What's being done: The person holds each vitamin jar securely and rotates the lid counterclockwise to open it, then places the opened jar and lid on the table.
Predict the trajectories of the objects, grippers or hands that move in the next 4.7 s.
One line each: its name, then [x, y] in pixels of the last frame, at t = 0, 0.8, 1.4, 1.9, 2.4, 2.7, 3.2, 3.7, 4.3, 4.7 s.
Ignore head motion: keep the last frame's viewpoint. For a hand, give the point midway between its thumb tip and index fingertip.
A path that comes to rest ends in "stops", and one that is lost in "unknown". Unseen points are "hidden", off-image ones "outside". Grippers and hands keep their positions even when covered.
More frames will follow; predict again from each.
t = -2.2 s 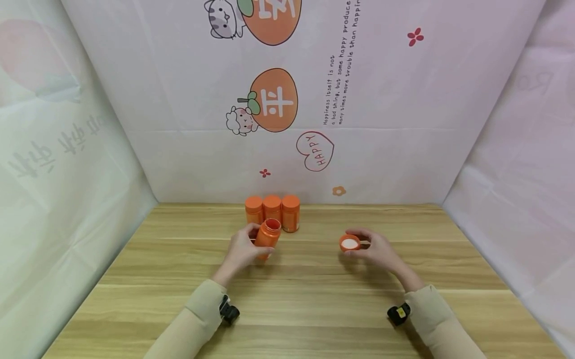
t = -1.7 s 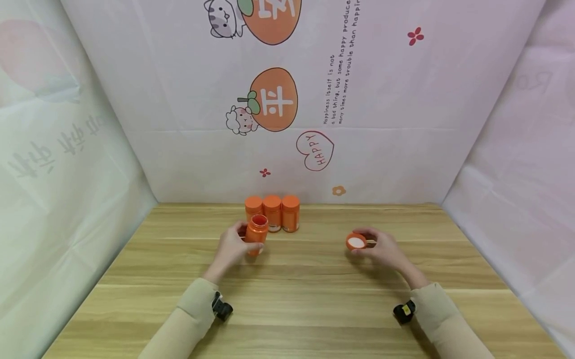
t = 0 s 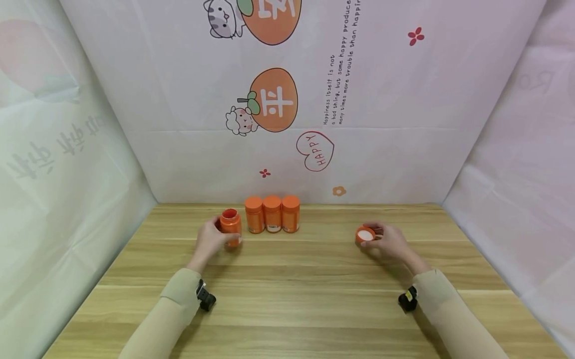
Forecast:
orange vitamin jar: [231, 227] [228, 223] [226, 220] [225, 219] [224, 217] stops
orange lid with white liner: [365, 235] [366, 230] [369, 227] [366, 225] stops
left hand: [238, 226] [234, 222] [232, 219] [231, 218] [230, 216] stops
right hand: [369, 234] [369, 228] [372, 226] [370, 223] stops

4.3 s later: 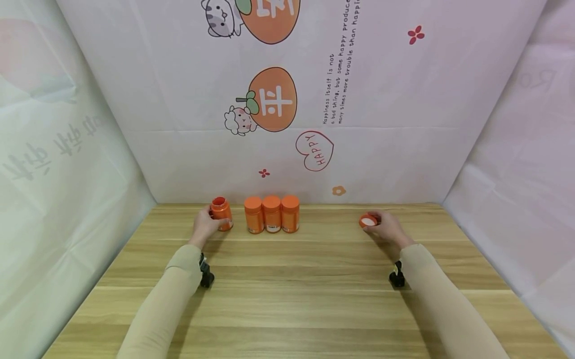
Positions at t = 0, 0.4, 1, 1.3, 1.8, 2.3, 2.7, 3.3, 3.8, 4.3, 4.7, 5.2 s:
left hand: [228, 213] [227, 213] [225, 216] [224, 221] [226, 226] [231, 230] [236, 232] [246, 231] [253, 230] [257, 227] [256, 225] [259, 222]
right hand: [372, 220] [372, 220] [376, 222] [378, 224] [381, 227] [380, 234] [374, 237] [365, 238] [356, 239] [349, 239] [344, 239] [341, 239]

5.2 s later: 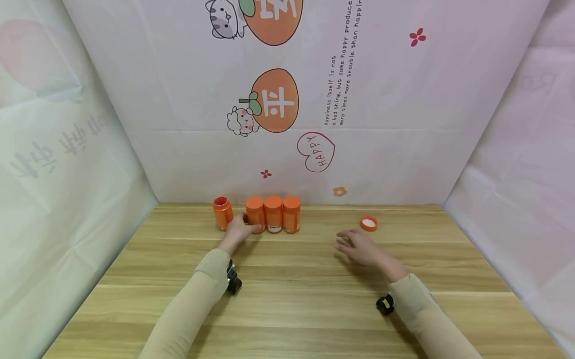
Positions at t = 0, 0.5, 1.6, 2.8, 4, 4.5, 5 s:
orange vitamin jar with lid: [255, 215] [255, 215] [254, 217] [259, 225] [280, 232] [289, 238] [294, 242]
left hand: [260, 222] [262, 220] [260, 223] [264, 233] [284, 239] [292, 243] [296, 247]
right hand: [342, 240] [342, 240] [342, 240] [338, 239] [330, 239] stops

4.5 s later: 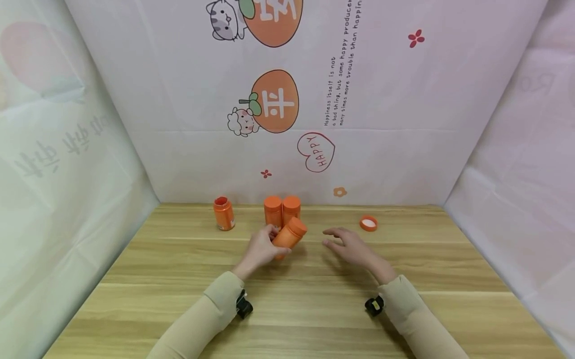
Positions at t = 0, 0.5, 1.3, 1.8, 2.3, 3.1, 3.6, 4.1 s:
orange vitamin jar with lid: [289, 237] [294, 242] [301, 248] [303, 250] stops
left hand: [292, 243] [296, 247] [303, 254] [305, 255] stops
right hand: [329, 237] [328, 237] [324, 235] [318, 236] [317, 239] stops

